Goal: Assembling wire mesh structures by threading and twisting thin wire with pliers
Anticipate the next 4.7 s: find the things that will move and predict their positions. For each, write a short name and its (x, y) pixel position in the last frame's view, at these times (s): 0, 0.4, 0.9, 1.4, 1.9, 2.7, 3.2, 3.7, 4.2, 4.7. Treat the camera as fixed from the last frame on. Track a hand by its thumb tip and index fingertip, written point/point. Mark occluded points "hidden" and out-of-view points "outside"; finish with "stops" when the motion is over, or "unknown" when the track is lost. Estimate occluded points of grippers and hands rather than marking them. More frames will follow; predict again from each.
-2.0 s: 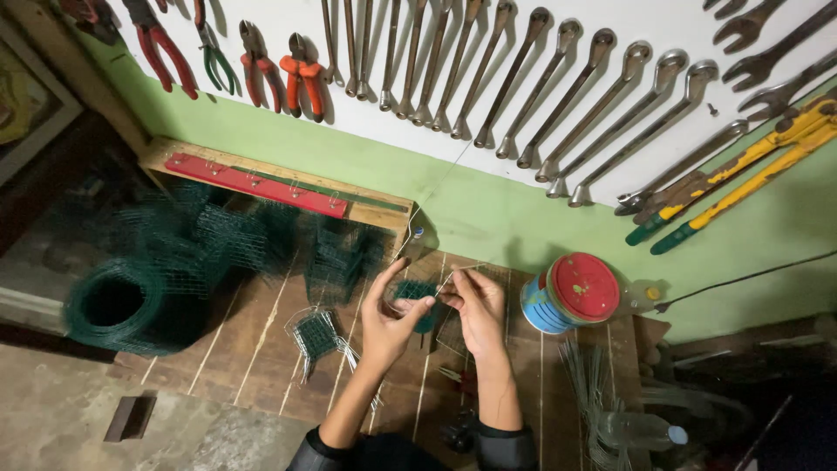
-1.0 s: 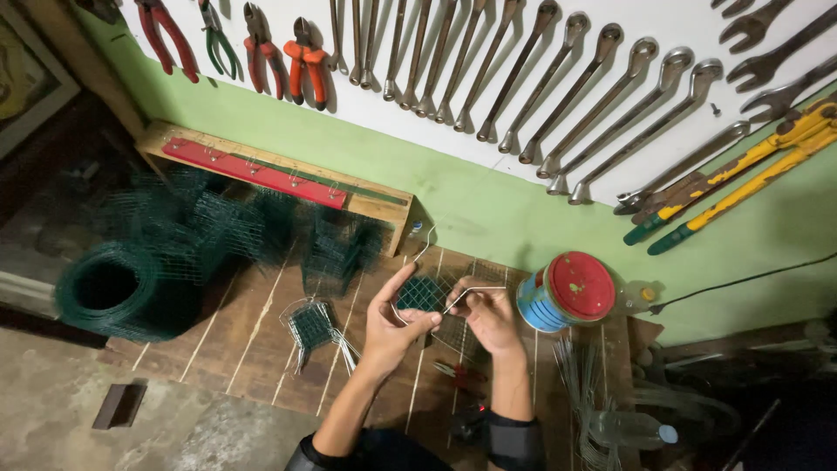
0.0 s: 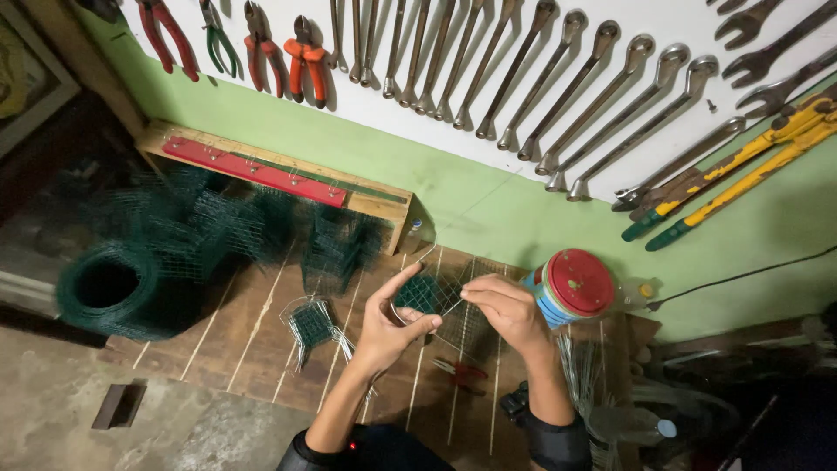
left hand: (437, 321)/(419, 266) (437, 319)/(411, 266) (435, 327)/(415, 275) (437, 328)/(416, 280) (439, 329)/(424, 281) (437, 336)/(426, 280) (439, 339)/(430, 283) (444, 337)/(433, 281) (444, 337)/(431, 285) (424, 324)/(410, 274)
right hand: (471, 300)/(469, 294) (476, 300)/(492, 281) (468, 300)/(480, 281) (463, 297)/(477, 282) (467, 296)/(477, 289) (473, 311)/(488, 285) (483, 324)/(472, 309) (484, 319)/(488, 320) (474, 314)/(503, 284) (466, 300)/(483, 272)

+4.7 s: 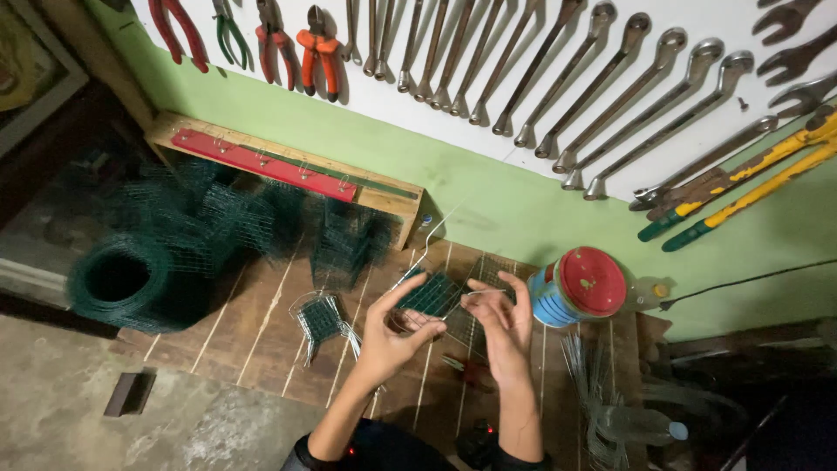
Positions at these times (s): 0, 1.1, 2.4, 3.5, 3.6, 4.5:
bent wire frame with mesh panel: (428, 301) (396, 280) (396, 298) (385, 299) stops
small red-handled pliers: (467, 372) (454, 359) (443, 306) (443, 314) (442, 316) (428, 300)
left hand: (441, 326)/(426, 275) (404, 303)/(388, 255) (402, 327)/(392, 266) (396, 322)/(384, 270) (393, 319)/(381, 279) (384, 322)/(392, 306)
right hand: (483, 302)/(499, 274) (453, 365)/(457, 356) (438, 302)/(437, 281) (434, 313)/(435, 285) (431, 316)/(433, 288) (429, 308)/(421, 291)

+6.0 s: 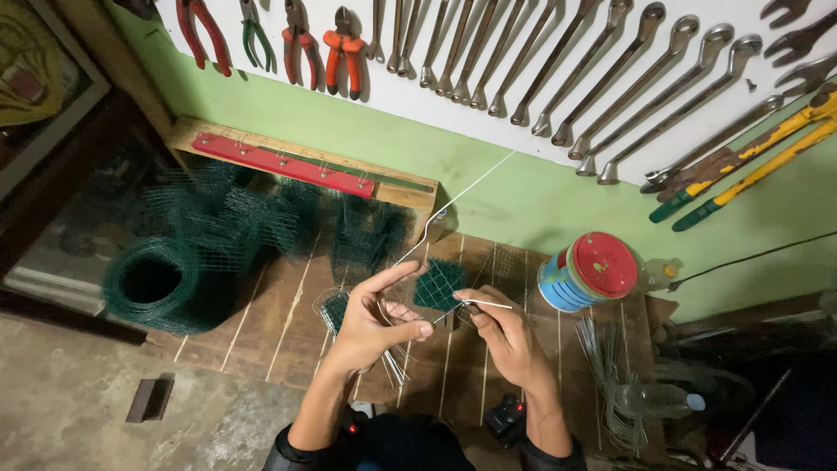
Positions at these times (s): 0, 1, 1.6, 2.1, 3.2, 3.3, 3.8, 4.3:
bent wire frame with mesh panel: (421, 296) (433, 304) (435, 306) (437, 302) (421, 285) stops
left hand: (426, 327)/(418, 265) (426, 343)/(440, 279) (432, 343)/(447, 282) (436, 336)/(446, 276) (438, 308)/(413, 256) stops
right hand: (473, 312)/(457, 294) (478, 327)/(465, 314) (479, 329)/(475, 328) (486, 325)/(468, 321) (458, 315)/(473, 274) (457, 315)/(472, 274) (446, 311)/(461, 277) (456, 307)/(461, 279)

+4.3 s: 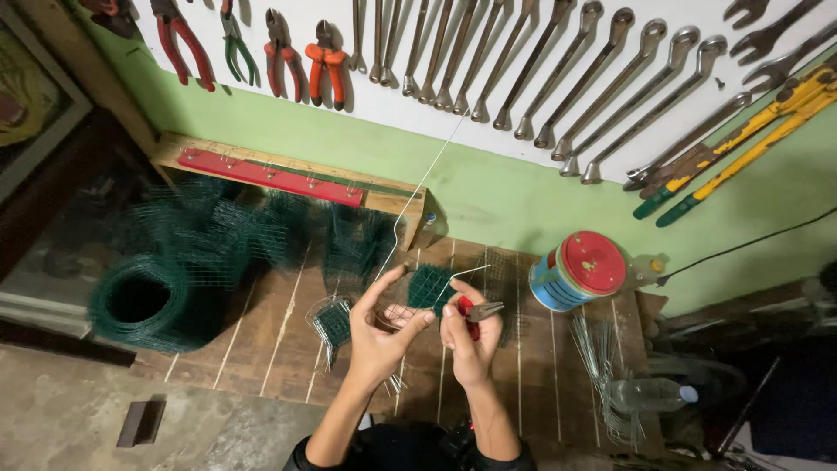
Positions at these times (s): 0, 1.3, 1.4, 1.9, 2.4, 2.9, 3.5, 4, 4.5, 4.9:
bent wire frame with mesh panel: (412, 293) (428, 302) (429, 304) (431, 306) (432, 309) (433, 314) (441, 322) (434, 318) (433, 310) (437, 306)
small red-handled pliers: (473, 313) (478, 315) (479, 315) (474, 321) (475, 322) (478, 323) (481, 327) (474, 333) (481, 320) (480, 319)
left hand: (428, 315)/(403, 267) (433, 336)/(426, 272) (433, 337)/(427, 273) (433, 340)/(432, 276) (433, 341)/(434, 279) (433, 348)/(438, 283) (438, 361)/(448, 291) (437, 357)/(442, 285) (438, 346)/(436, 281) (445, 342)/(443, 275)
right hand: (449, 311)/(453, 283) (476, 315)/(477, 319) (478, 317)/(479, 318) (480, 321)/(470, 324) (473, 325)/(474, 320) (477, 331)/(473, 318) (485, 343)/(476, 315) (487, 335)/(468, 325) (478, 318)/(483, 302) (484, 325)/(476, 314)

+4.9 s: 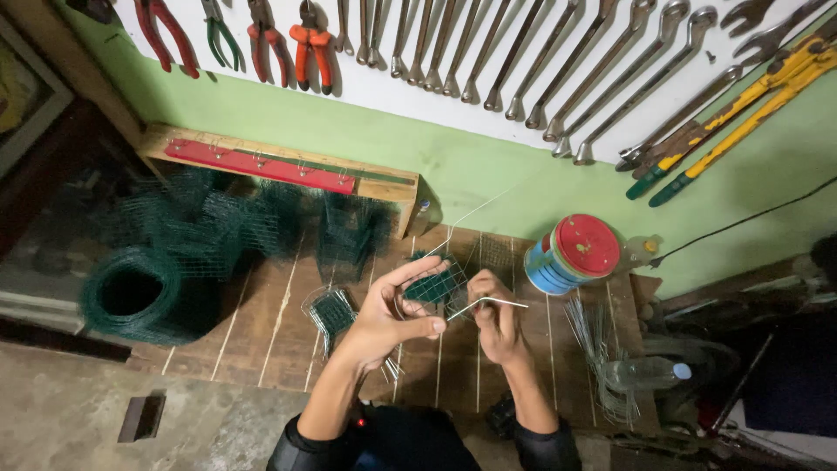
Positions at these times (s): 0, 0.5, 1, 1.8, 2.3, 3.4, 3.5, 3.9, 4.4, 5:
bent wire frame with mesh panel: (433, 290) (433, 296) (433, 299) (435, 302) (431, 301) (437, 293) (436, 288) (442, 279) (463, 276) (475, 275)
small red-handled pliers: (476, 302) (478, 309) (478, 307) (469, 315) (475, 316) (484, 311) (490, 302) (511, 294) (523, 288) (531, 286)
left hand: (442, 326)/(439, 259) (437, 337)/(439, 265) (437, 340)/(442, 267) (436, 343)/(443, 271) (437, 341)/(439, 271) (442, 331)/(440, 263) (442, 324)/(435, 256) (457, 309)/(428, 241) (479, 295)/(453, 256) (492, 291)/(465, 261)
right hand: (480, 307)/(473, 298) (477, 313)/(478, 308) (479, 320)/(472, 307) (487, 329)/(469, 321) (483, 325)/(471, 320) (475, 318)/(471, 296) (474, 308)/(474, 290) (495, 282)/(490, 274) (502, 274)/(504, 267) (511, 268)/(514, 260)

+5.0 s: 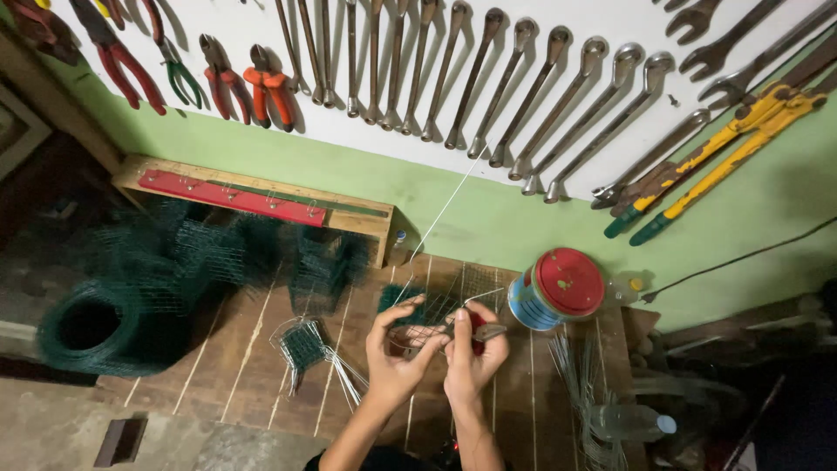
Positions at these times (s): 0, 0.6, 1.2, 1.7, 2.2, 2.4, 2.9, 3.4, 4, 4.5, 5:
bent wire frame with mesh panel: (424, 322) (432, 325) (444, 322) (437, 315) (445, 311) (445, 316) (447, 317) (435, 310) (431, 312) (417, 305) (413, 307)
small red-handled pliers: (483, 335) (485, 331) (498, 311) (491, 324) (499, 327) (497, 326) (495, 322) (490, 326) (480, 324) (463, 321) (471, 308)
left hand: (441, 339)/(413, 307) (448, 343)/(419, 312) (418, 322)/(405, 294) (415, 326)/(384, 308) (418, 326)/(391, 312) (424, 334)/(410, 310) (424, 333)/(422, 326) (415, 322)/(408, 320) (422, 334)/(411, 323) (396, 322)/(382, 315) (391, 325)/(378, 315)
right hand: (462, 315)/(467, 306) (467, 316)/(467, 309) (476, 302)/(476, 289) (466, 321)/(473, 299) (484, 317)/(485, 297) (488, 315)/(482, 300) (492, 310)/(482, 300) (468, 321)/(472, 300) (461, 313)/(468, 288) (439, 316)/(453, 290) (444, 305)/(444, 301)

